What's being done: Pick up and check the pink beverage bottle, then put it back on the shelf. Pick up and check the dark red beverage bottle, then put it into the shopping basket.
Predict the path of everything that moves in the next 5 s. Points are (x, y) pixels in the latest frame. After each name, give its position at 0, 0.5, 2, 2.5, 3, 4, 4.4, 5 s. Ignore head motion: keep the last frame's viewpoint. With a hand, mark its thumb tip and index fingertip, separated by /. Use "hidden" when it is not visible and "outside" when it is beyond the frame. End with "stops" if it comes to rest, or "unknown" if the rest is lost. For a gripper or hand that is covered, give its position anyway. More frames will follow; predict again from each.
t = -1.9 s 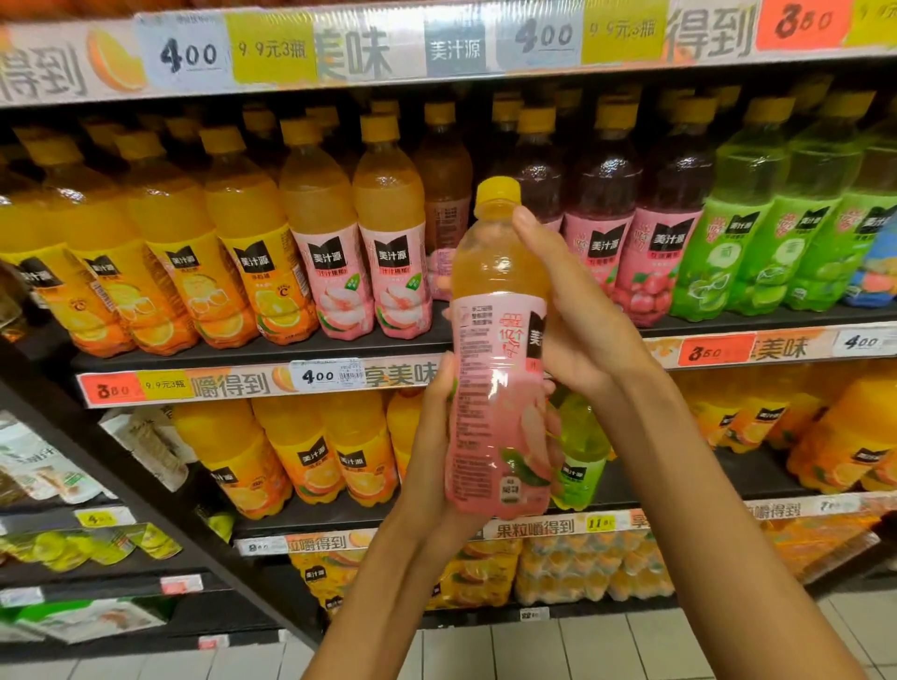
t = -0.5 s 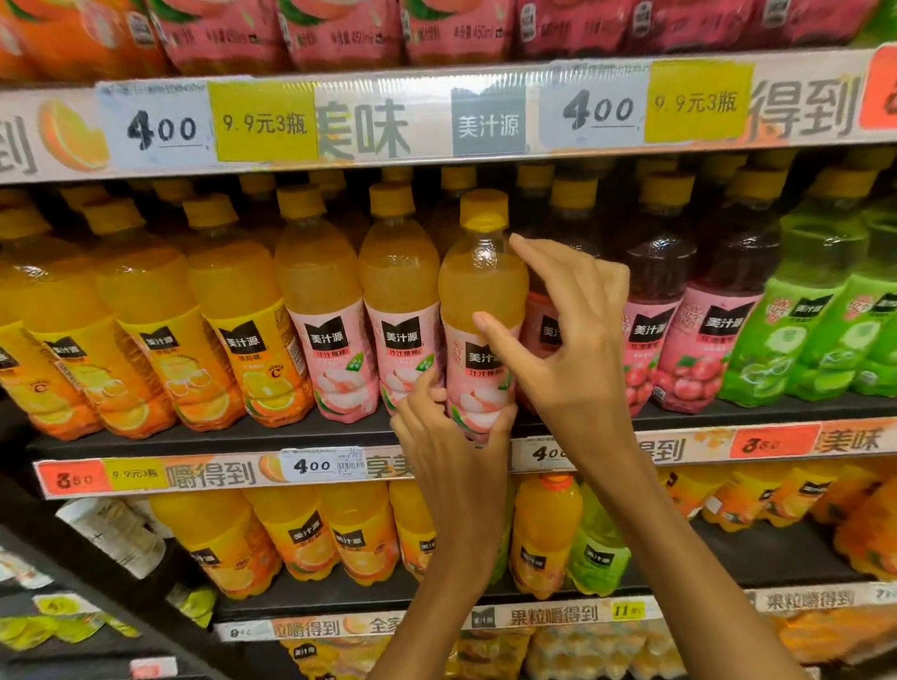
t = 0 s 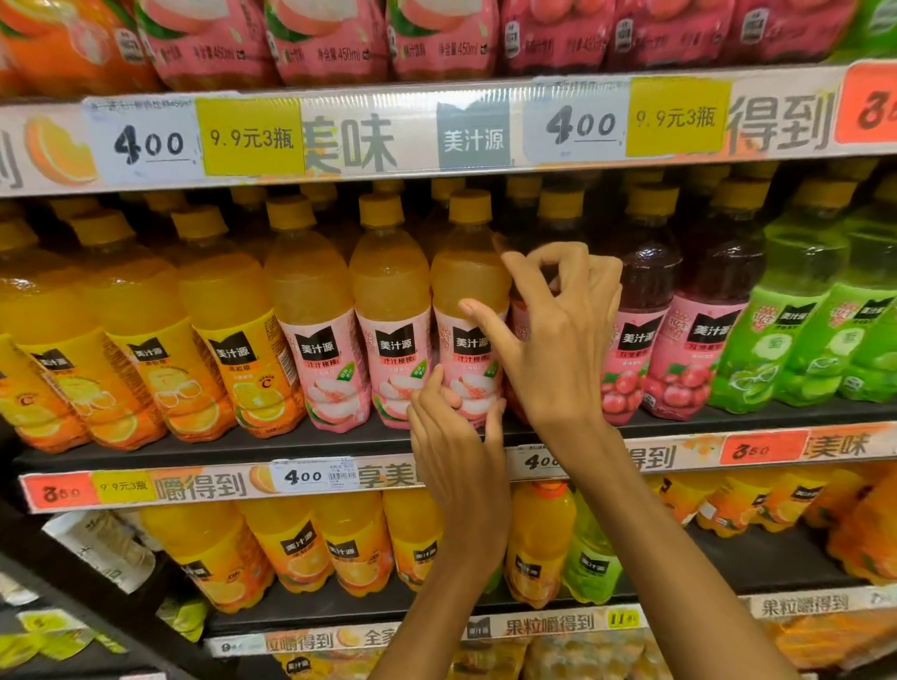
dark red grape drink bottle: (547, 259) (547, 259) (599, 543) (601, 575) (604, 612) (593, 605) (634, 605) (606, 543)
left hand: (498, 401)/(442, 370) (524, 403)/(462, 364) (527, 540)/(642, 580) unknown
right hand: (465, 293)/(505, 264) (528, 271)/(598, 254) (630, 293)/(549, 354) unknown

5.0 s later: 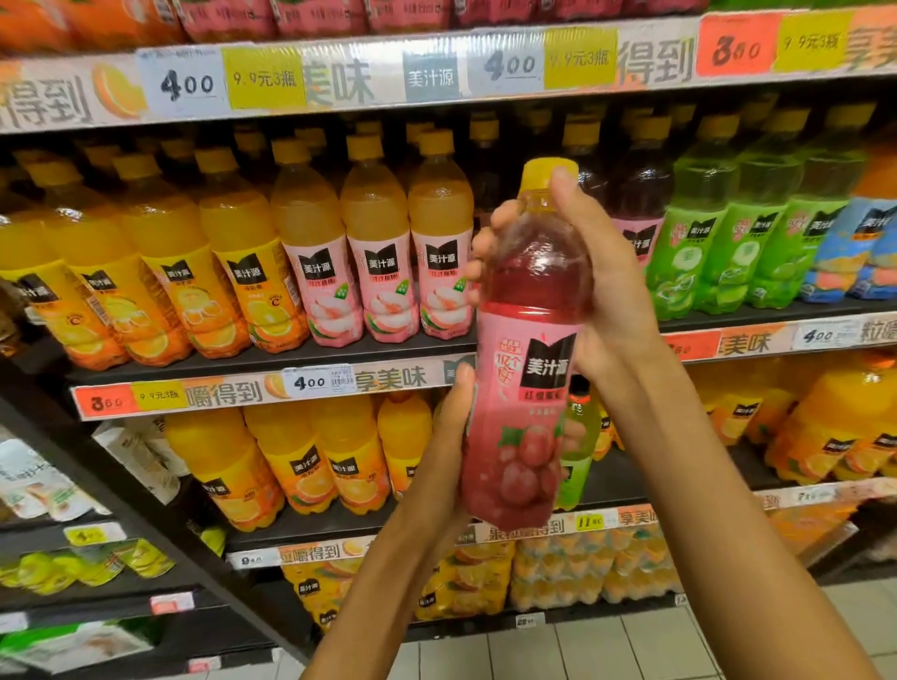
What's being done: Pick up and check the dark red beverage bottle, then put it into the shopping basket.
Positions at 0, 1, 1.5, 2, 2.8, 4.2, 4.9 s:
dark red grape drink bottle: (527, 353) (519, 351) (533, 362) (515, 366) (516, 355) (529, 338) (523, 259)
left hand: (479, 362)/(557, 397) (477, 358)/(571, 397) (524, 359)/(592, 377) (525, 402)/(574, 387) (516, 410)/(472, 332) (491, 350)/(522, 364) (530, 329)/(486, 287)
right hand: (532, 179)/(487, 226) (525, 186)/(467, 226) (504, 227)/(476, 250) (499, 241)/(481, 262) (514, 374)/(506, 300) (517, 214)/(507, 237) (511, 175)/(524, 174)

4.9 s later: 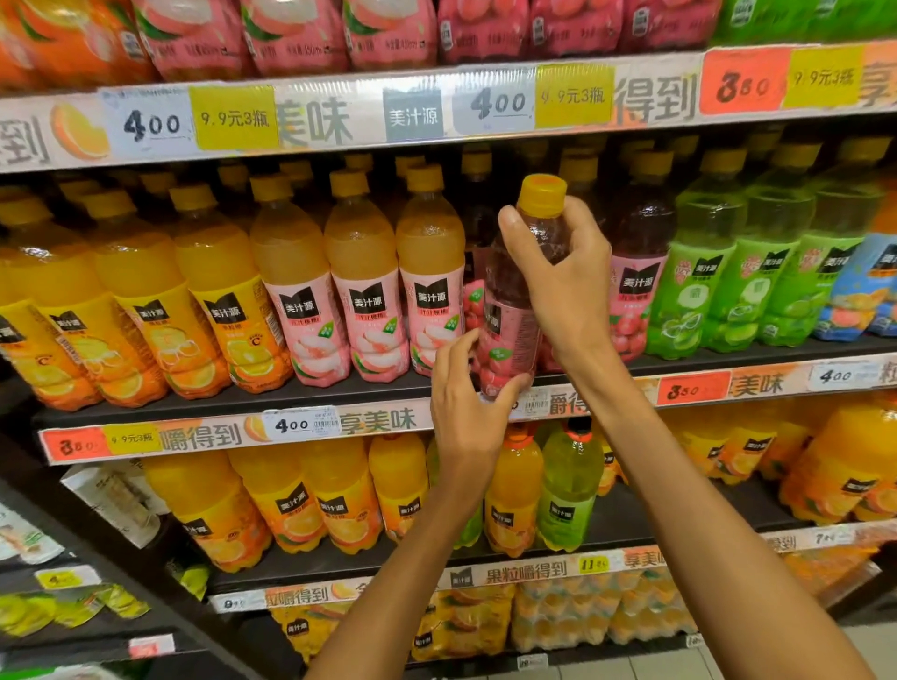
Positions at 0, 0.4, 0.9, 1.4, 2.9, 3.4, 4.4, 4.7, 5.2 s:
dark red grape drink bottle: (517, 297) (505, 281) (500, 269) stops
dark red grape drink bottle: (583, 189) (583, 189) (583, 189) (583, 189) (699, 623) outside hidden hidden hidden
left hand: (526, 372)/(478, 326) (519, 363)/(469, 327) (516, 345)/(465, 315) (524, 352)/(488, 315) (615, 553)/(637, 579) outside unknown
right hand: (502, 215)/(516, 213) (505, 275)/(536, 218) (502, 266)/(533, 215) (554, 232)/(609, 193) (819, 523)/(820, 546) unknown

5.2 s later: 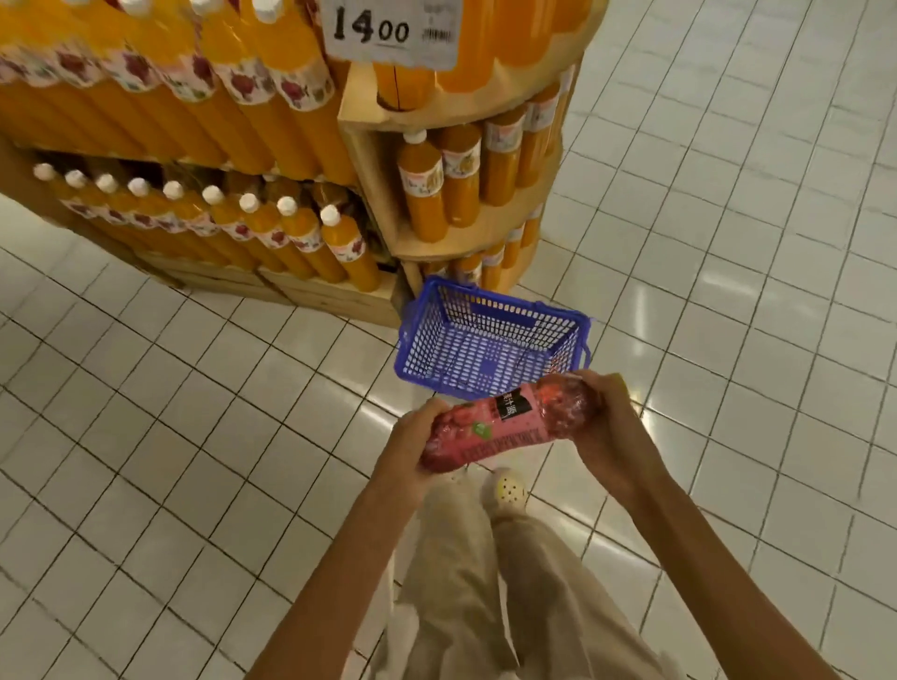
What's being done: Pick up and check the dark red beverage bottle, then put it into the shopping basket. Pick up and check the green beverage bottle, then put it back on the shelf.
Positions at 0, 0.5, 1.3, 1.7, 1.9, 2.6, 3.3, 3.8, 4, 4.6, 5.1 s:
dark red grape drink bottle: (510, 419) (494, 353) (503, 370) (503, 370) (503, 370) hidden hidden hidden hidden hidden hidden
left hand: (455, 409)/(467, 416) (473, 346)/(474, 347) (474, 351)/(475, 352) (546, 329)/(551, 336) (617, 363)/(625, 364) outside unknown
right hand: (578, 373)/(556, 370) (526, 348)/(521, 349) (527, 359)/(524, 365) (616, 336)/(607, 335) (710, 449)/(698, 437) outside unknown

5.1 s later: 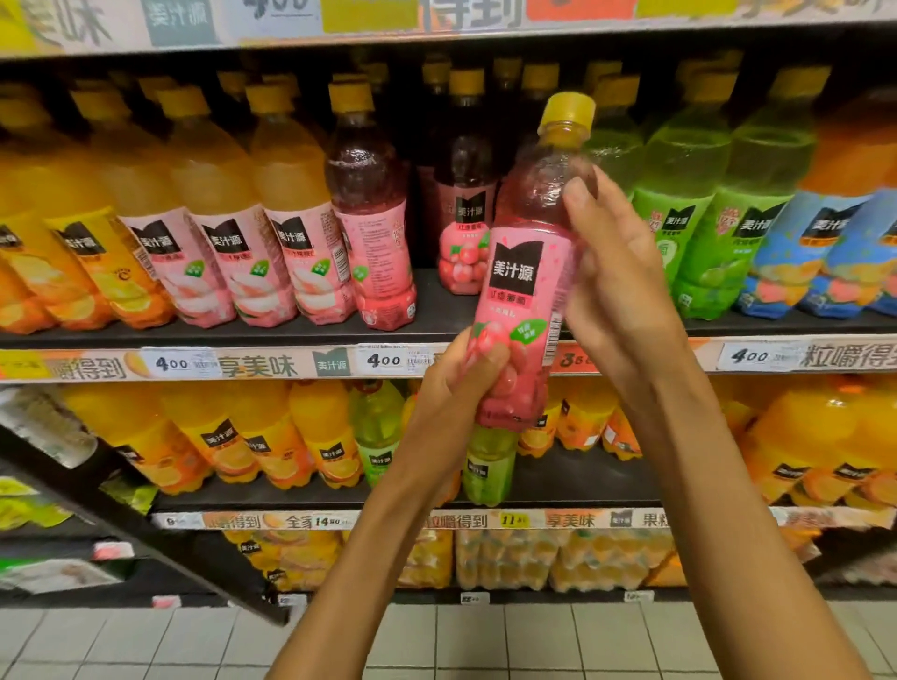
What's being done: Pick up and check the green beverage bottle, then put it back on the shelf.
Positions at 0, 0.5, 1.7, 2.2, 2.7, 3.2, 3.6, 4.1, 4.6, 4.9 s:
dark red grape drink bottle: (530, 269) (552, 321) (539, 355) (535, 403) (518, 367) (527, 363) (546, 372) (533, 359) (536, 361) (540, 377)
left hand: (505, 343)/(525, 349) (497, 359)/(562, 371) (520, 378)/(565, 394) (533, 423)/(608, 397) (546, 458)/(551, 440) (553, 443)/(518, 373) (562, 480)/(548, 403) (498, 398)/(557, 406) (525, 395)/(570, 416) (504, 383)/(599, 420)
right hand: (554, 190)/(542, 167) (560, 220)/(539, 208) (535, 194)/(498, 226) (497, 263)/(452, 319) (503, 215)/(477, 241) (520, 391)/(505, 276) (543, 272)/(476, 219) (554, 210)/(491, 215) (532, 191)/(491, 226) (520, 204)/(485, 241)

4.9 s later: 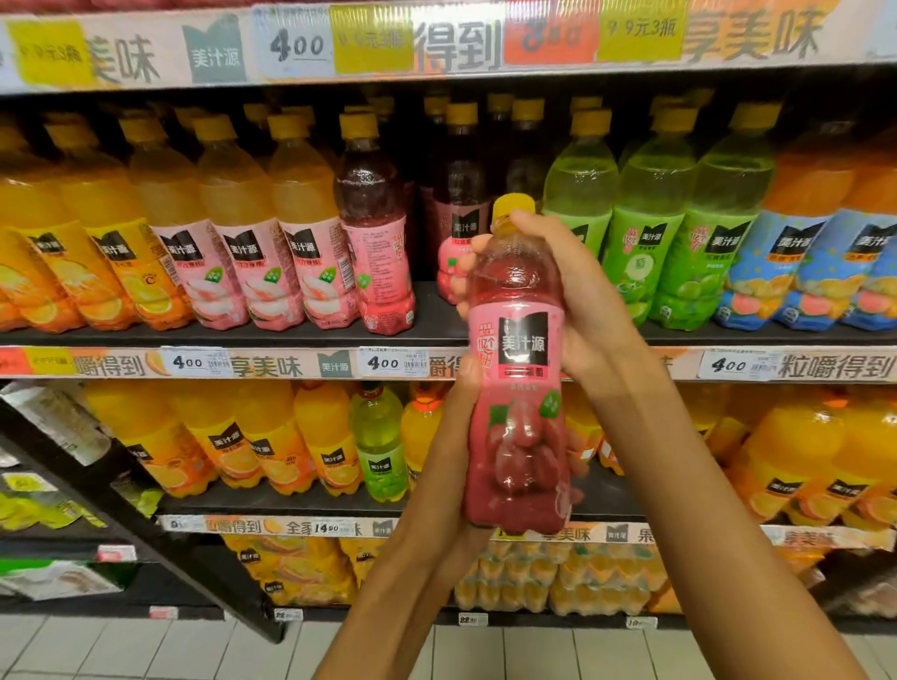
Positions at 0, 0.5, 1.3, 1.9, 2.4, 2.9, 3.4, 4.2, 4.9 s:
dark red grape drink bottle: (516, 367) (507, 342) (499, 304) (499, 238) (501, 225) stops
green drink bottle: (580, 196) (580, 196) (580, 196) (580, 196) (580, 196) (580, 196) (580, 196) (583, 265) (671, 348)
left hand: (482, 369)/(570, 409) (490, 347)/(545, 391) (514, 365)/(526, 350) (516, 325)/(489, 267) (509, 314)/(486, 261) (512, 309)/(477, 266) (511, 292)/(473, 244) (596, 355)/(540, 288) (654, 367)/(660, 378)
right hand: (501, 217)/(470, 248) (493, 203)/(478, 241) (487, 204)/(478, 216) (468, 212)/(509, 159) (480, 212)/(531, 165) (480, 200)/(533, 179) (579, 165)/(627, 171) (569, 228)/(585, 207) (661, 217)/(629, 242)

